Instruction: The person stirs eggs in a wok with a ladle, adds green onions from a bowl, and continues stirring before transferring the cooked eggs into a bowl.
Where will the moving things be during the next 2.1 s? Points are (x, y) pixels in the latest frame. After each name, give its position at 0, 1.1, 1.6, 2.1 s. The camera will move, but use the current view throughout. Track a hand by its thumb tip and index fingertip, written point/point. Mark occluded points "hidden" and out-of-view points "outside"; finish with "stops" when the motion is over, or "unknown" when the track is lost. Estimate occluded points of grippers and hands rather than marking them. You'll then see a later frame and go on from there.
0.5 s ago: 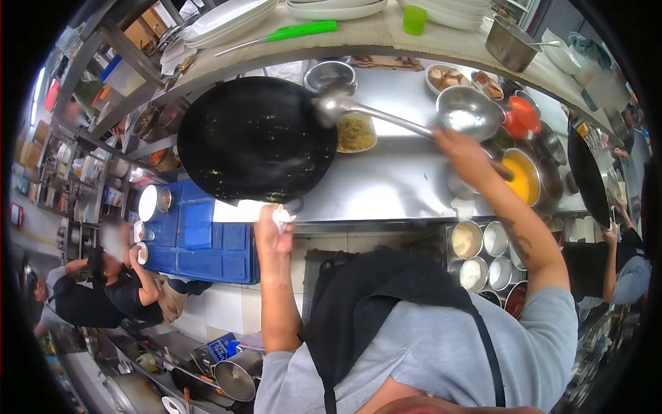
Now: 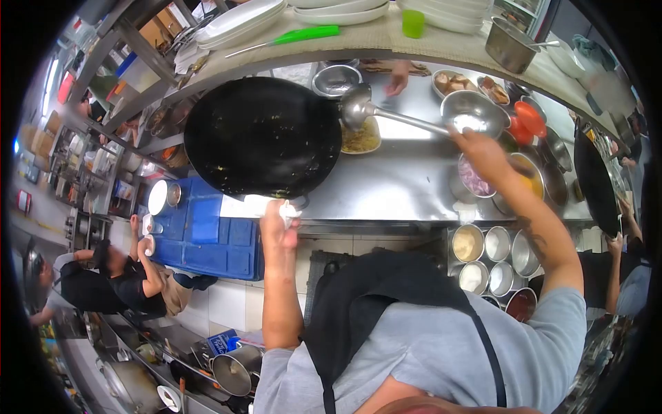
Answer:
large black wok: (263, 138) (210, 261) (200, 266) (191, 278)
steel ladle with wooden handle: (403, 119) (304, 187) (311, 205) (263, 125)
white cloth: (289, 212) (227, 340) (223, 349) (220, 358)
left hand: (279, 199)/(282, 199) (234, 341)/(230, 332) (218, 328)/(220, 321) (210, 347)/(217, 347)
right hand: (470, 149)/(452, 126) (338, 226)/(324, 219) (316, 226)/(316, 227) (264, 136)/(267, 136)

